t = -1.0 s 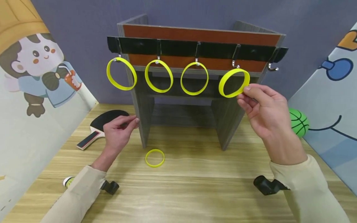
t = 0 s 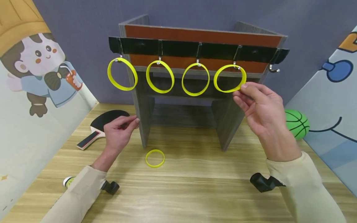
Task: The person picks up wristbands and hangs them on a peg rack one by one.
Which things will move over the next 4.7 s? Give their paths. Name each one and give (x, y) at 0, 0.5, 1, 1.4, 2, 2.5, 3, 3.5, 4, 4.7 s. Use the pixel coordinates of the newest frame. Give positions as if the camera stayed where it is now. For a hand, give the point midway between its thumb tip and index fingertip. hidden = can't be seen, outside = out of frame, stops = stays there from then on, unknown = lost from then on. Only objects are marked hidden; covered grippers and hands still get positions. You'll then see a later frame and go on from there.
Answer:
yellow silicone wristband: (155, 159) (155, 159) (155, 159) (155, 159) (155, 159) (155, 159) (155, 159) (155, 159) (156, 162) (162, 163)
right hand: (245, 82) (244, 88) (226, 106) (199, 127) (173, 153) (164, 159) (163, 159) (164, 160) (165, 162) (172, 162)

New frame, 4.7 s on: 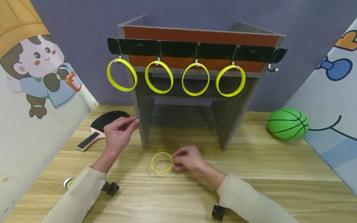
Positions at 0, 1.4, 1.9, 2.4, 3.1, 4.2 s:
yellow silicone wristband: (162, 163) (189, 155) (205, 147) (224, 134) (256, 109) (273, 78)
right hand: (173, 162) (202, 156) (219, 149) (238, 139) (269, 114) (285, 86)

